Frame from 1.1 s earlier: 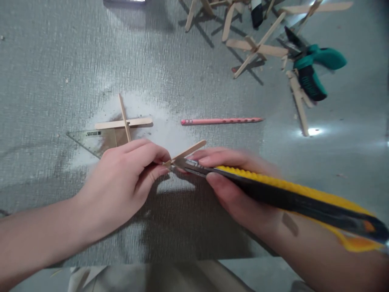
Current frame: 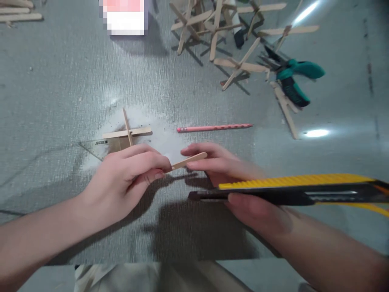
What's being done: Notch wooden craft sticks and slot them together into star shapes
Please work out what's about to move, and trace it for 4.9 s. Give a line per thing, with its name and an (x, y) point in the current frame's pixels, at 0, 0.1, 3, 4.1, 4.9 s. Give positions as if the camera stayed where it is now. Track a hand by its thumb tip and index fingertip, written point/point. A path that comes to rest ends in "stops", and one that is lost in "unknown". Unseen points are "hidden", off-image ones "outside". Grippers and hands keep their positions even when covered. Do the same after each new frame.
yellow and black utility knife: (280, 192) (289, 195) (219, 262) (212, 256) (207, 256)
notched wooden craft stick: (173, 167) (172, 166) (164, 178) (170, 178) (174, 180)
left hand: (156, 170)/(167, 174) (154, 168)/(166, 172) (155, 181)/(161, 183) (162, 182)/(168, 186) (150, 186)/(163, 187)
right hand: (230, 200)/(192, 171) (228, 203)/(187, 168) (194, 220)/(183, 221) (185, 216)/(181, 218) (176, 219)/(172, 217)

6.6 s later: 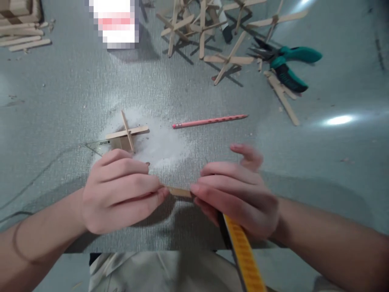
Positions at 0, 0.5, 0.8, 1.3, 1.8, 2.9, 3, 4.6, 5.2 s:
yellow and black utility knife: (235, 237) (222, 244) (223, 245) (223, 246) (242, 244) (240, 250) (239, 250) (213, 234) (206, 218)
notched wooden craft stick: (171, 191) (173, 194) (173, 196) (174, 202) (183, 190) (180, 186) (179, 186) (175, 195) (174, 187)
left hand: (161, 183)/(157, 199) (166, 200)/(164, 210) (162, 194)/(160, 202) (171, 211)/(166, 225) (172, 196)/(161, 192) (169, 200)/(177, 198) (169, 200)/(177, 199) (171, 190)/(176, 191) (156, 199)/(188, 184)
right hand: (201, 195)/(194, 197) (192, 201)/(182, 203) (194, 201)/(180, 207) (194, 206)/(179, 209) (191, 199)/(185, 199) (181, 204)/(180, 194) (181, 206)/(179, 195) (207, 190)/(190, 195) (201, 180)/(190, 189)

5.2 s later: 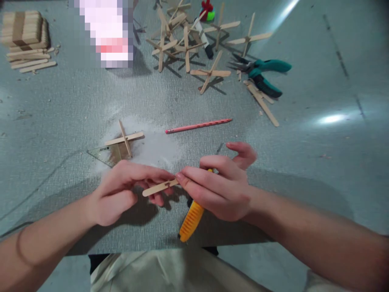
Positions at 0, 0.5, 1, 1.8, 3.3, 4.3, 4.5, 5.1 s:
yellow and black utility knife: (195, 211) (251, 218) (221, 198) (193, 180) (183, 175) (181, 175) stops
notched wooden craft stick: (167, 185) (160, 167) (153, 159) (156, 158) stops
left hand: (152, 196)/(178, 182) (160, 174)/(165, 165) (156, 165)/(157, 162) (153, 163)/(158, 164) (159, 168)/(163, 163) (158, 169)/(156, 171) (158, 168)/(157, 168) (159, 167)/(159, 164)
right hand: (190, 177)/(182, 187) (207, 198)/(202, 166) unknown

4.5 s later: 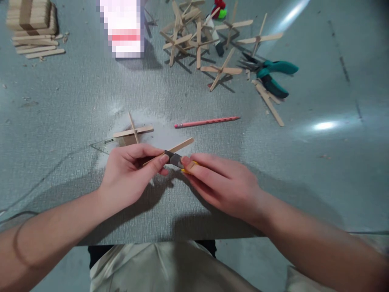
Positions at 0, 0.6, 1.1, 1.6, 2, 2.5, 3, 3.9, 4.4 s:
yellow and black utility knife: (192, 168) (192, 168) (198, 163) (196, 169) (198, 169) (222, 166) (216, 155) (222, 165) (217, 185)
notched wooden craft stick: (168, 152) (169, 152) (168, 149) (168, 148) (169, 151) (164, 149) (164, 151) (168, 150) (177, 156)
left hand: (171, 159)/(169, 160) (171, 159)/(171, 156) (170, 152)/(170, 151) (171, 154)/(173, 149) (169, 156)/(173, 153) (167, 154)/(164, 150) (167, 156)/(161, 154) (171, 155)/(177, 152) (172, 162)/(184, 158)
right hand: (189, 175)/(176, 166) (189, 175)/(176, 166) (194, 169)/(181, 156) (197, 172)/(183, 160) (201, 172)/(185, 161) (212, 168)/(204, 147) (210, 157)/(203, 145) (220, 166)/(204, 160) (220, 181)/(201, 172)

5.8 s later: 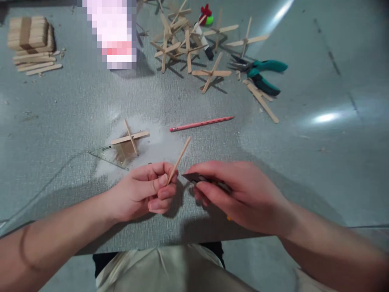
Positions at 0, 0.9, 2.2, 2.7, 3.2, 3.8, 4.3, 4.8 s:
yellow and black utility knife: (214, 184) (212, 177) hidden hidden hidden (233, 176) (236, 177) (241, 180)
notched wooden craft stick: (174, 170) (175, 171) (190, 195) (196, 199) (193, 193) (188, 190) (185, 187) (186, 188)
left hand: (176, 179)/(172, 182) (177, 177)/(179, 184) (185, 192)/(177, 202) (177, 193)/(185, 202) (174, 188)/(184, 193) (174, 194)/(187, 184) (177, 202)/(171, 210) (173, 201)/(181, 193)
right hand: (197, 184)/(182, 184) (194, 178)/(176, 172) (201, 192)/(179, 191) (212, 198)/(187, 200) (211, 193)/(183, 189) (216, 179)/(196, 173) (201, 180)/(208, 179) (208, 180)/(210, 184)

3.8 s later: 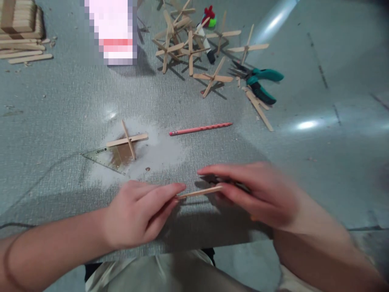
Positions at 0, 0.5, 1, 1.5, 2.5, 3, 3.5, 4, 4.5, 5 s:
yellow and black utility knife: (234, 186) (238, 187) (242, 191) (242, 192) (246, 199) (247, 207) (242, 220) (264, 182) (243, 159) (248, 171)
notched wooden craft stick: (185, 195) (182, 192) (183, 193) (184, 192) (183, 193) (183, 191) (184, 199) (217, 170) (181, 169) (179, 169)
cross of two slotted craft sticks: (128, 140) (128, 140) (128, 140) (128, 140) (128, 140) (128, 140) (128, 140) (128, 140) (128, 142) (132, 153)
left hand: (174, 203)/(188, 193) (176, 212)/(170, 219) (172, 210)/(180, 202) (170, 205)/(180, 198) (170, 208)/(179, 202) (176, 197)/(183, 197) (171, 195)/(178, 199) (129, 148)/(132, 139) (120, 141)/(131, 131) (133, 164)/(134, 151)
right hand: (217, 187)/(196, 180) (203, 189)/(208, 188) (208, 189)/(211, 194) (209, 188)/(211, 191) (213, 197)/(218, 199) (212, 199)/(214, 207) (212, 211)/(212, 221) (232, 173)/(236, 174) (222, 147)/(224, 133) (194, 175)/(181, 173)

